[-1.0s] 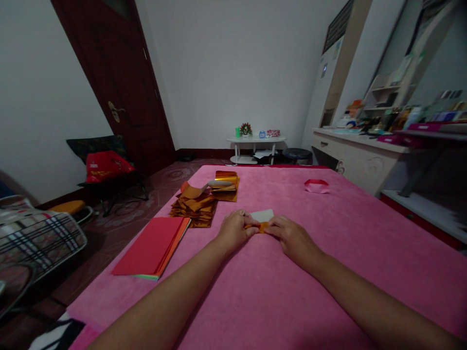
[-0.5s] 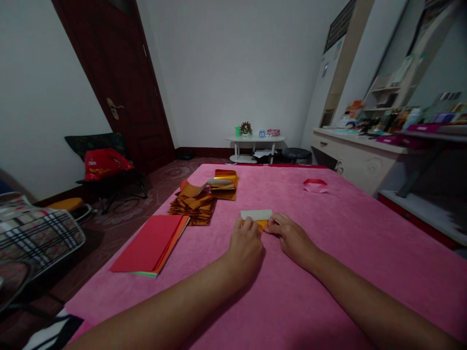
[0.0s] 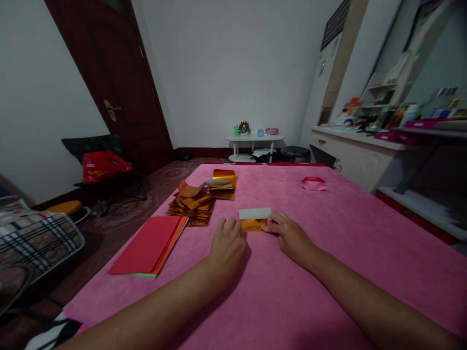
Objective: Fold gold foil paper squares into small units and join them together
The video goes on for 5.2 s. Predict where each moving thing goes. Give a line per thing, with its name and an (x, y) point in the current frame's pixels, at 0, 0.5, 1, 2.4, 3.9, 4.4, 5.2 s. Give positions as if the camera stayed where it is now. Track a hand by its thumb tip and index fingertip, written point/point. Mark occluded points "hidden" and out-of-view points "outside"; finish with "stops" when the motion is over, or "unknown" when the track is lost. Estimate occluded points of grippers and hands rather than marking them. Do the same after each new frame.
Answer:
folded gold foil paper with white backing: (255, 219) (255, 219) (255, 220) (255, 220) (271, 212) (264, 220) (263, 219)
left hand: (246, 241)/(243, 238) (249, 242)/(255, 226) (249, 239)/(254, 226) (261, 249)/(266, 224) (251, 205)/(242, 198) (262, 215)/(262, 214) (253, 206)/(252, 216)
right hand: (272, 228)/(269, 236) (264, 238)/(253, 226) (263, 262)/(267, 226) (255, 262)/(256, 225) (274, 219)/(275, 206) (273, 217)/(270, 208) (269, 222)/(270, 207)

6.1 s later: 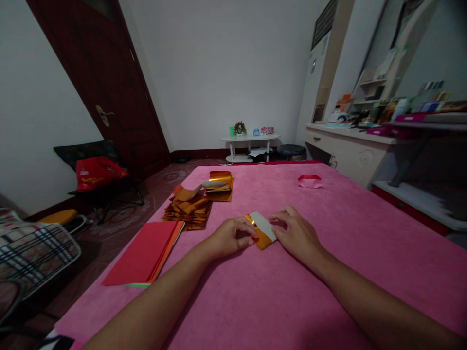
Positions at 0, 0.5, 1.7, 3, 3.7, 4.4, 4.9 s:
left hand: (254, 242)/(261, 240) (251, 242)/(262, 237) (264, 245)/(269, 245) (267, 243)/(270, 242) (267, 243)/(270, 243) (261, 238)/(258, 242) (261, 237)/(252, 238)
right hand: (277, 228)/(267, 221) (279, 245)/(266, 242) (277, 242)/(272, 242) stops

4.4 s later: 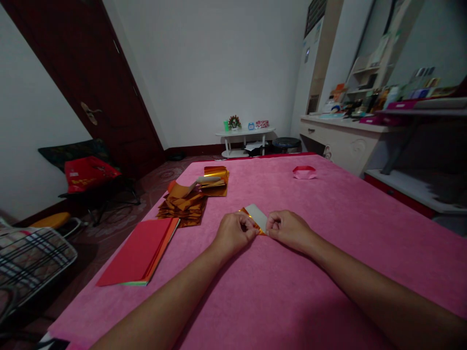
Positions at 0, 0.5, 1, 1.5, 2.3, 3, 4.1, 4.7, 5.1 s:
folded gold foil paper with white backing: (255, 220) (255, 220) (256, 221) (256, 220) (256, 221) (256, 219) (262, 209) (263, 221) (262, 223)
left hand: (257, 230)/(254, 234) (257, 229)/(248, 231) (257, 228)/(249, 231) (257, 230)/(250, 233) (255, 232)/(247, 225) (254, 231)/(250, 212) (259, 212)/(260, 225) (265, 233)/(260, 226) (264, 240)/(258, 234)
right hand: (273, 231)/(270, 232) (273, 231)/(269, 232) (272, 231)/(269, 232) (271, 231)/(264, 230) (272, 235)/(265, 239) (266, 226)/(265, 216) (260, 218)/(264, 224) (261, 230)/(264, 233) (272, 224)/(272, 222)

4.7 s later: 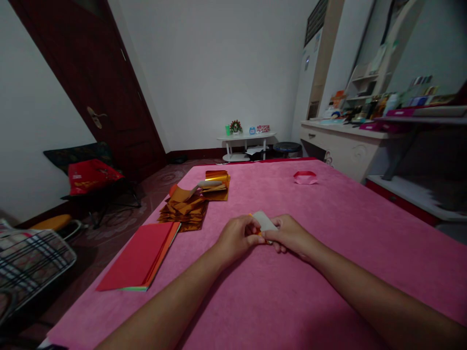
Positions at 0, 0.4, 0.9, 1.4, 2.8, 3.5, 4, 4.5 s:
left hand: (266, 239)/(261, 232) (265, 246)/(259, 240) (264, 244)/(258, 242) (263, 241)/(257, 242) (263, 242)/(257, 234) (262, 242)/(255, 230) stops
right hand: (262, 235)/(264, 239) (273, 230)/(273, 227) (274, 243)/(273, 242) (274, 244)/(274, 243) (274, 244)/(273, 243) (275, 245)/(266, 246) (278, 245)/(269, 251) (277, 244)/(268, 250)

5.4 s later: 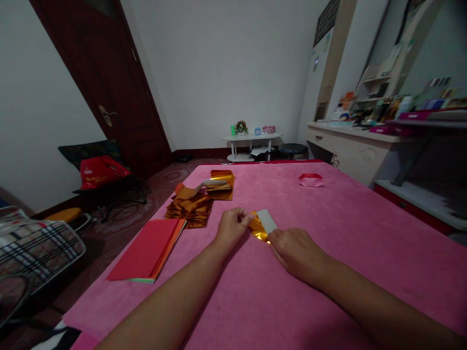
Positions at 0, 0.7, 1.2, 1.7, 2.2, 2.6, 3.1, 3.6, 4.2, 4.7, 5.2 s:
folded gold foil paper with white backing: (263, 226) (268, 222) (276, 210) (269, 241) (258, 246) stops
left hand: (254, 215)/(249, 224) (251, 224)/(251, 232) (268, 215)/(267, 226) (269, 222)/(259, 235) (259, 225)/(257, 226) (255, 226)/(262, 224) (262, 232)/(262, 229) (261, 255)/(264, 243) (259, 263)/(263, 241) (259, 262)/(263, 243) (263, 259)/(264, 246)
right hand: (275, 243)/(274, 245) (274, 237)/(274, 243) (271, 227)/(272, 237) (273, 220)/(274, 227) (269, 233)/(267, 231) (270, 248)/(258, 249) (272, 255)/(266, 258) (268, 250)/(262, 253) (265, 248)/(266, 251) stops

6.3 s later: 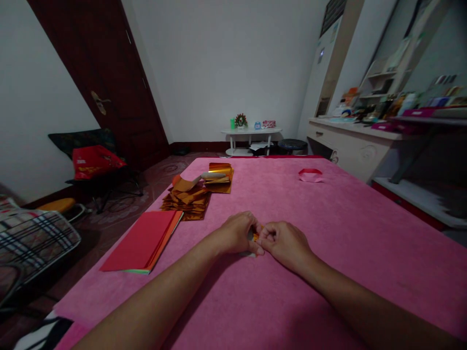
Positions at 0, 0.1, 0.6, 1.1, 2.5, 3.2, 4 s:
folded gold foil paper with white backing: (254, 240) (254, 239) (254, 240) (256, 241) (263, 224) (266, 221) (265, 220)
left hand: (264, 256)/(260, 235) (264, 255)/(260, 236) (261, 250)/(259, 232) (257, 242)/(259, 234) (246, 218)/(257, 219) (272, 243)/(271, 233) (269, 232)/(274, 230)
right hand: (262, 240)/(263, 244) (263, 242)/(263, 244) (265, 240)/(264, 239) (270, 240)/(263, 240) (281, 234)/(272, 236) (280, 225)/(274, 229) (279, 225)/(273, 226)

